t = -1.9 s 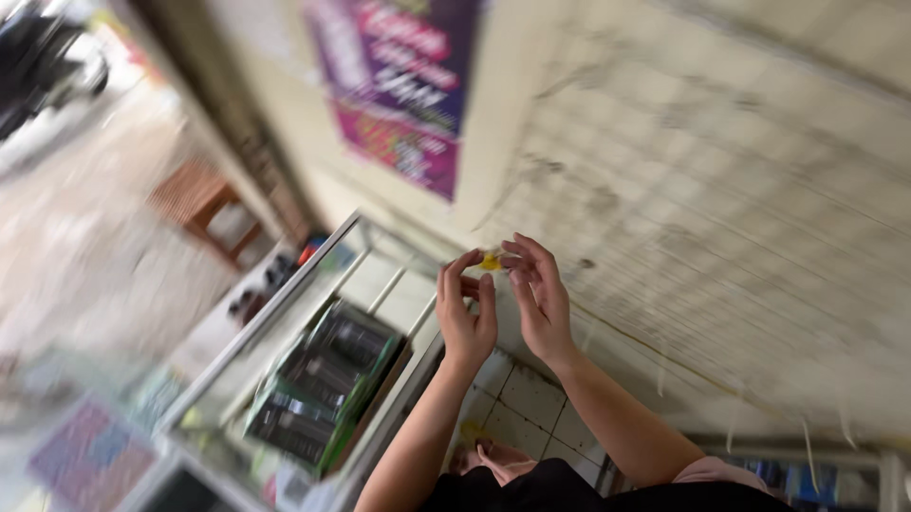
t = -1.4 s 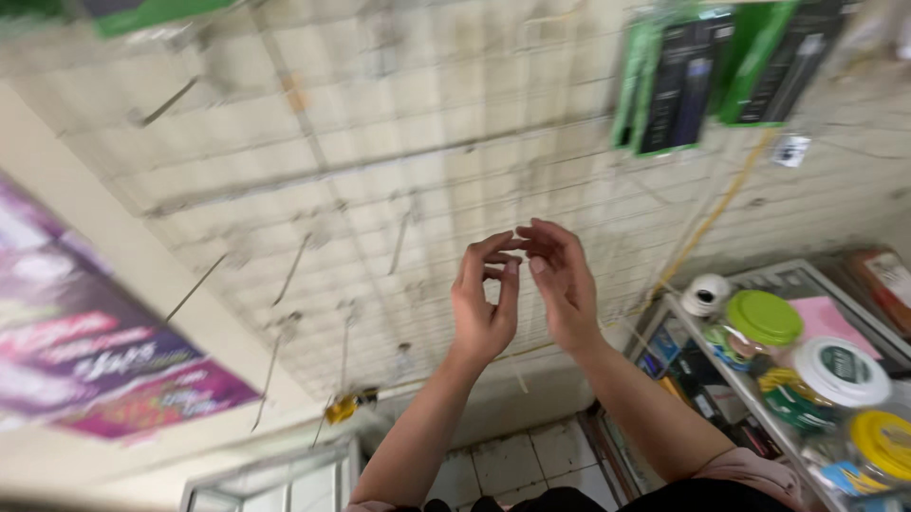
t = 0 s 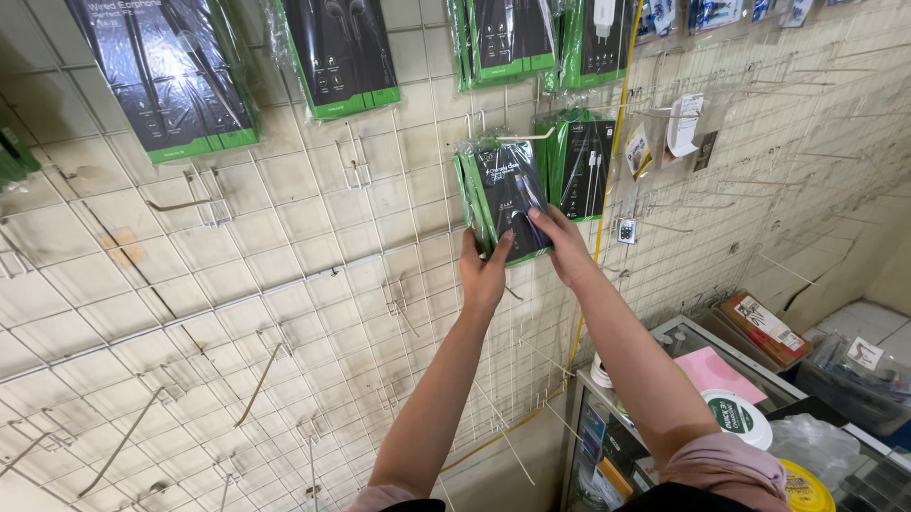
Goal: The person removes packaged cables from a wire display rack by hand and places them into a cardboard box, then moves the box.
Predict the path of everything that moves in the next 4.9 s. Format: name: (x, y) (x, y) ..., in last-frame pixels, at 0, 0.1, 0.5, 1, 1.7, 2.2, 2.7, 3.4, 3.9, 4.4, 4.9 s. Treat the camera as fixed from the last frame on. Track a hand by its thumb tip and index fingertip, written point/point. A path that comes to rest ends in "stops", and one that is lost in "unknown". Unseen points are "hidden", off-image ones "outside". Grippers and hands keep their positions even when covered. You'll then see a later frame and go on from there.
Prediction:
bunch of green-black blue-cable packs: (507, 201) (509, 203) (527, 211) (546, 219) (544, 220) (567, 224) (516, 274) outside outside outside outside
left hand: (508, 234)/(491, 224) (511, 235)/(494, 221) (467, 220)/(482, 203) (478, 220)/(486, 207) (480, 208)/(517, 197) (481, 205)/(508, 188) (423, 279)/(478, 247) outside outside outside outside
right hand: (536, 211)/(526, 204) (537, 215)/(526, 208) (552, 227)/(542, 215) (571, 235)/(560, 219) (579, 233)/(561, 224) (599, 242)/(582, 228) (545, 293)/(531, 273) outside outside outside outside

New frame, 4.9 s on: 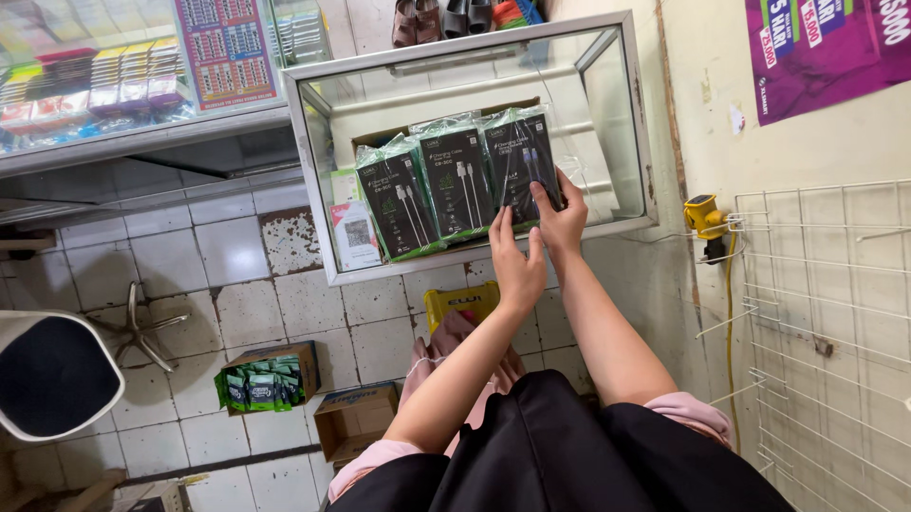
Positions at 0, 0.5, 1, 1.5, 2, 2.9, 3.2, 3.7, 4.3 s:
bunch of green-black blue-cable packs: (521, 166) (509, 196) stops
left hand: (534, 229)/(507, 207) (552, 237)/(533, 209) (907, 387)/outside unknown
right hand: (535, 185)/(553, 167) (579, 197)/(599, 174) outside unknown

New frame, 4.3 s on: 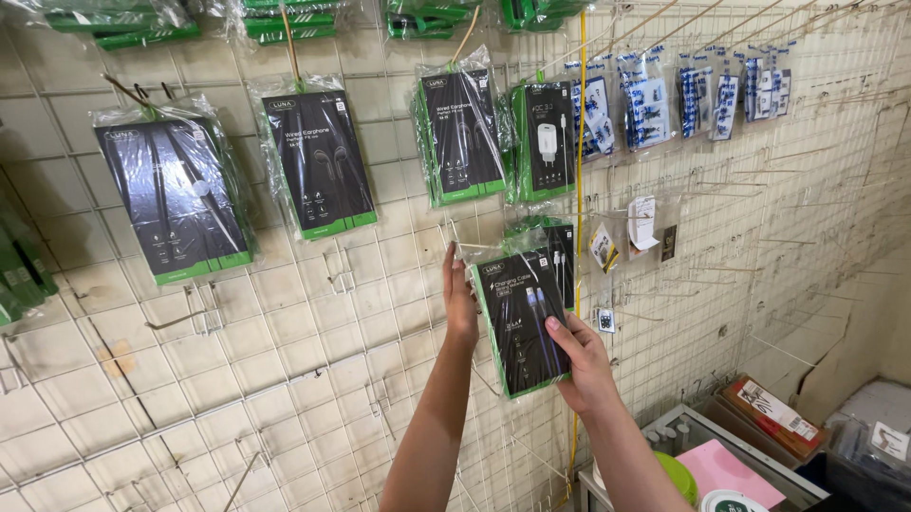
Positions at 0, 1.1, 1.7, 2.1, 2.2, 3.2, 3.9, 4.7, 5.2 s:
single green-black blue-cable pack: (522, 321) (457, 415) outside hidden hidden hidden hidden hidden hidden
left hand: (455, 266)/(450, 248) (409, 408)/(413, 350) outside unknown
right hand: (552, 322)/(539, 311) (492, 407)/(482, 395) outside outside outside unknown

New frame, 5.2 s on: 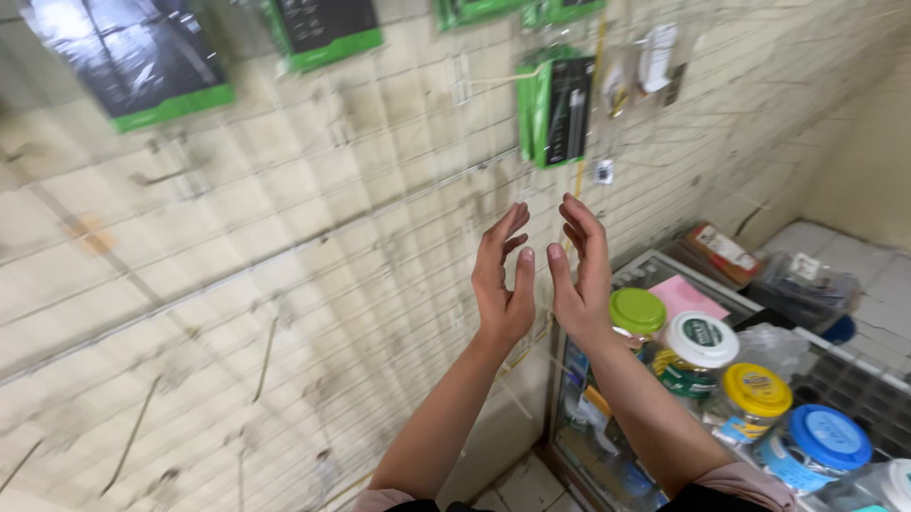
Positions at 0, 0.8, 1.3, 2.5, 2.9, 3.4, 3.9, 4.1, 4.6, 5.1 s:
bunch of green-black white-cable packs: (558, 108) (544, 121) (547, 128) (625, 128) (580, 160) (567, 155) (582, 207) (460, 312) outside outside
left hand: (526, 249)/(515, 206) (548, 131)/(520, 101) (555, 128)/(514, 103) (528, 98)/(526, 102) (517, 115)/(552, 101) (522, 218)/(478, 161) (558, 290)/(505, 217) (464, 391)/(392, 336) outside outside
right hand: (554, 246)/(570, 203) (575, 129)/(597, 99) (567, 121)/(581, 105) (652, 114)/(635, 109) (603, 147)/(589, 135) (577, 155)/(566, 131) (598, 229)/(592, 172) (491, 324)/(459, 269) outside outside

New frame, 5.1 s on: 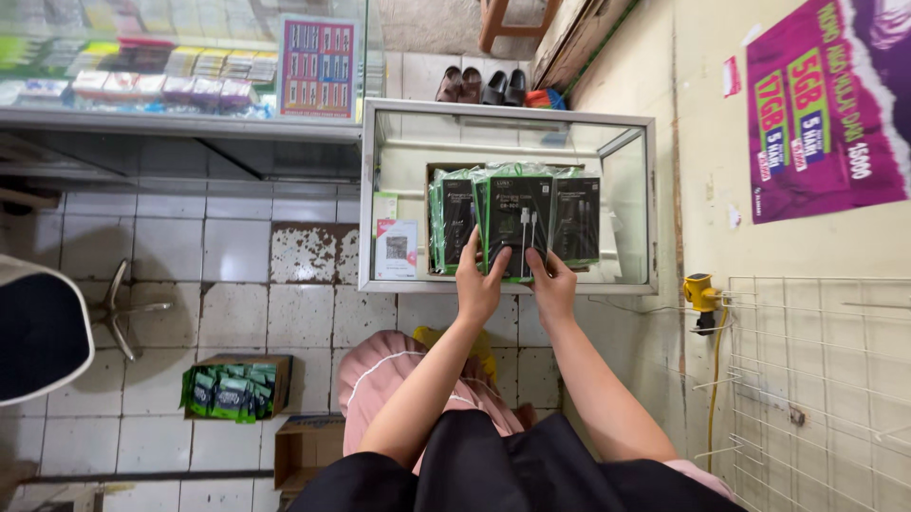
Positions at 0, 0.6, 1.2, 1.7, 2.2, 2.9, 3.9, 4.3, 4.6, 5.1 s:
bunch of green-black white-cable packs: (515, 222) (508, 228) (390, 215) stops
left hand: (508, 251)/(479, 224) (492, 238)/(471, 225) (611, 257)/(602, 211) outside unknown
right hand: (530, 253)/(527, 254) (509, 242)/(521, 249) (666, 279)/(711, 242) outside unknown

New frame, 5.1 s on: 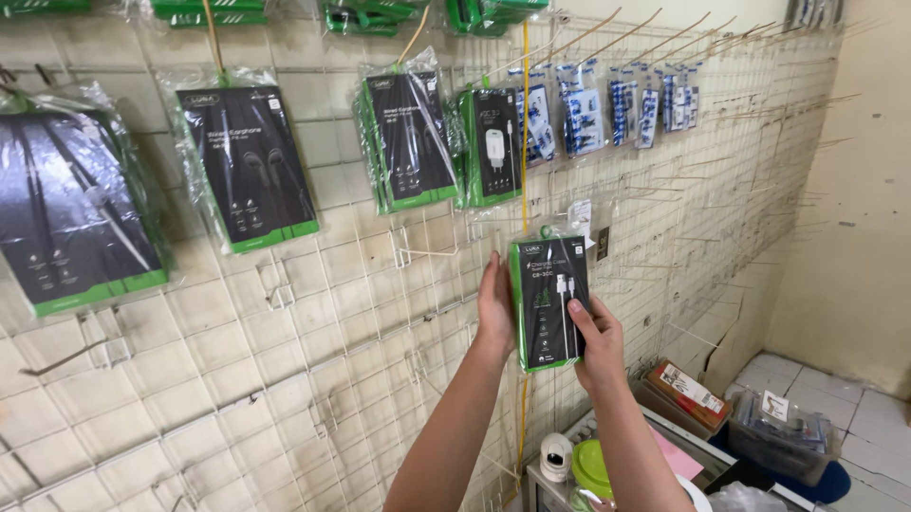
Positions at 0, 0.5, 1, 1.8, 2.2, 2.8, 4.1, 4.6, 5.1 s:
single green-black white-cable pack: (551, 302) (416, 410) outside hidden hidden hidden hidden hidden hidden
left hand: (491, 257)/(530, 248) (391, 441)/(373, 420) outside unknown
right hand: (573, 304)/(566, 290) (424, 420)/(431, 386) outside unknown

